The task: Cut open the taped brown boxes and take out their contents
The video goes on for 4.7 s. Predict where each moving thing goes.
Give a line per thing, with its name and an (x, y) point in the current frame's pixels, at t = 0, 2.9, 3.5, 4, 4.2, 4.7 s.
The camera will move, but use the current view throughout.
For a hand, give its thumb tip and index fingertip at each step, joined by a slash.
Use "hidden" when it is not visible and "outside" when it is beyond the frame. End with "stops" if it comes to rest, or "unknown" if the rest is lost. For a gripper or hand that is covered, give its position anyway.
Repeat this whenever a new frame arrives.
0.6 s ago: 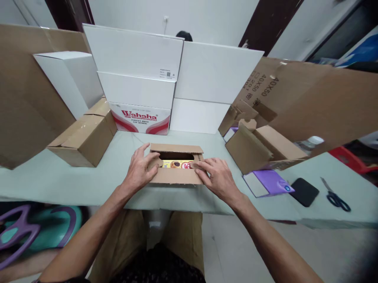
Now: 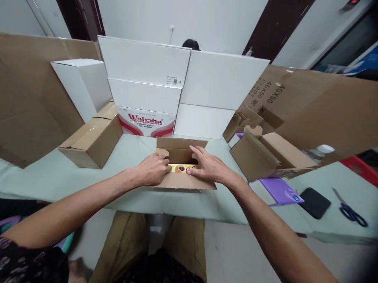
small purple and white box: (278, 191) (259, 167) stops
left hand: (165, 171)/(165, 171) (159, 164)/(159, 153) (159, 164)/(160, 153) (160, 164)/(160, 151) (162, 165)/(164, 153) (161, 163)/(158, 153)
right hand: (188, 170)/(188, 146) (265, 169)/(264, 168) (196, 164)/(192, 166) (192, 163)/(182, 151) (192, 156)/(184, 141) unknown

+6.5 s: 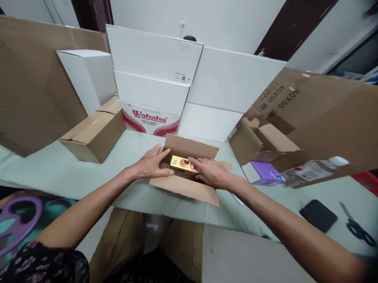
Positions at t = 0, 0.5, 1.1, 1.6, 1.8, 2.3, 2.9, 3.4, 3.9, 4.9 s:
brown cardboard box with notched flaps: (187, 171) (189, 176) (195, 183) (195, 183) (195, 183) (195, 183) (191, 174) stops
yellow snack box: (186, 165) (207, 153) (214, 152) (221, 146) (222, 143) (215, 138) (213, 137) (226, 139) (231, 142) (270, 152)
left hand: (173, 173)/(170, 150) (171, 161)/(168, 146) (186, 149)/(183, 139) (194, 143)/(195, 132) (193, 137)/(195, 132) (187, 133)/(189, 128) (188, 132)/(189, 128) (198, 132)/(197, 130) (205, 134)/(199, 132) (228, 143)/(211, 131)
right hand: (198, 174)/(189, 159) (217, 150)/(212, 137) (242, 134)/(230, 136) (236, 159)/(236, 138) (234, 163)/(236, 141) (200, 195)/(200, 172) (215, 185)/(204, 178) (236, 156)/(235, 139) (239, 158)/(236, 143) (267, 177)/(275, 147)

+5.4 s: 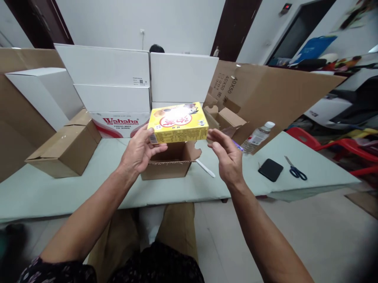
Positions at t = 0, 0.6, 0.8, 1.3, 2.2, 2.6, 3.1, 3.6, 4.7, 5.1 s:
brown cardboard box with notched flaps: (167, 163) (167, 163) (167, 163) (167, 163) (161, 169) (183, 152) (277, 185) (266, 177) (250, 162) (242, 155)
yellow snack box: (178, 123) (165, 127) (166, 125) (159, 120) (151, 123) (142, 111) (161, 140) (177, 156) (180, 175) (179, 176)
left hand: (156, 128)/(158, 123) (148, 130)/(146, 127) (150, 126)/(148, 124) (143, 122)/(142, 121) (137, 128)/(136, 124) (121, 118)/(122, 114) (142, 144)/(143, 141) (160, 161)/(161, 156) (167, 179)/(163, 173) (166, 180)/(162, 173)
right hand: (211, 144)/(209, 132) (194, 161)/(192, 147) (187, 144)/(189, 124) (188, 145)/(184, 135) (172, 188)/(168, 180) (187, 168)/(187, 168) (258, 187)/(267, 190) (288, 185)/(292, 175) (246, 179)/(259, 178) (239, 171)/(253, 170)

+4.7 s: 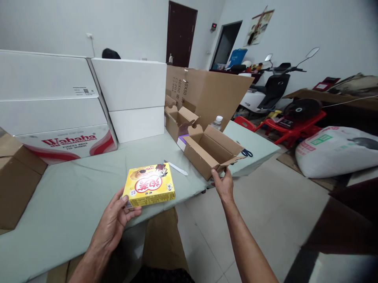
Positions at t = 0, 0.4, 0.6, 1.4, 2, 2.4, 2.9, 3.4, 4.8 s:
brown cardboard box with notched flaps: (211, 152) (204, 148) (204, 148) (205, 146) (205, 147) (201, 144) (196, 138) (191, 133) (190, 132)
yellow snack box: (149, 185) (149, 186) (147, 187) (146, 183) (149, 184) (153, 185) (155, 187) (156, 186) (212, 166)
left hand: (133, 195)/(131, 187) (132, 196)/(130, 187) (131, 196)/(129, 188) (129, 194)/(127, 185) (132, 193)/(129, 185) (137, 193)/(133, 186) (139, 193)/(134, 187) (140, 193)/(135, 186) (149, 211)/(147, 207)
right hand: (211, 168)/(221, 164) (204, 163)/(215, 159) (203, 166)/(221, 159) (211, 149)/(213, 144) (207, 161)/(237, 157) (198, 160)/(216, 153) (192, 153)/(208, 146) (188, 146)/(203, 139) (221, 169)/(226, 171)

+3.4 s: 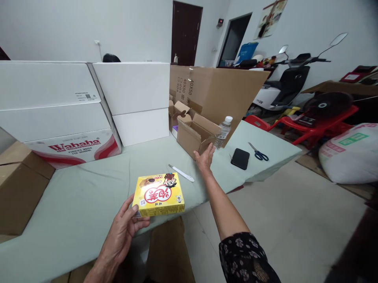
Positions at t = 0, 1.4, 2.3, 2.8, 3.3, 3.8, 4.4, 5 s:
yellow snack box: (158, 195) (221, 172) (223, 167) (223, 166) (220, 165) (216, 165) (213, 160) (213, 160)
left hand: (141, 204)/(137, 194) (151, 223)/(150, 216) (147, 222)/(147, 217) (145, 223)/(145, 218) (143, 224)/(144, 219) (142, 225)/(143, 219) (139, 224)/(139, 219) (136, 223)/(138, 218)
right hand: (194, 150)/(210, 142) (231, 175)/(237, 178) (230, 177)/(236, 175) (226, 176)/(238, 172) (221, 173)/(232, 170) (225, 172)/(228, 164) (214, 167)/(226, 160) (216, 162)/(220, 153)

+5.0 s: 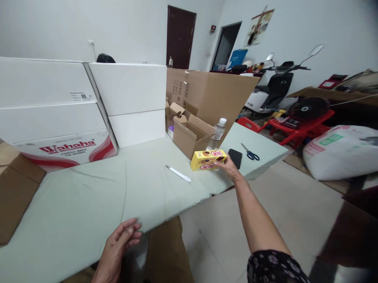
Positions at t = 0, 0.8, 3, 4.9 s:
yellow snack box: (209, 160) (213, 161) (207, 159) (188, 162)
taped brown cardboard box: (14, 200) (14, 200) (14, 200) outside
left hand: (135, 224)/(136, 220) (132, 228)/(134, 223) (116, 245)/(122, 236) outside
right hand: (211, 162)/(216, 153) (212, 167)/(222, 161) (209, 166)/(217, 163) unknown

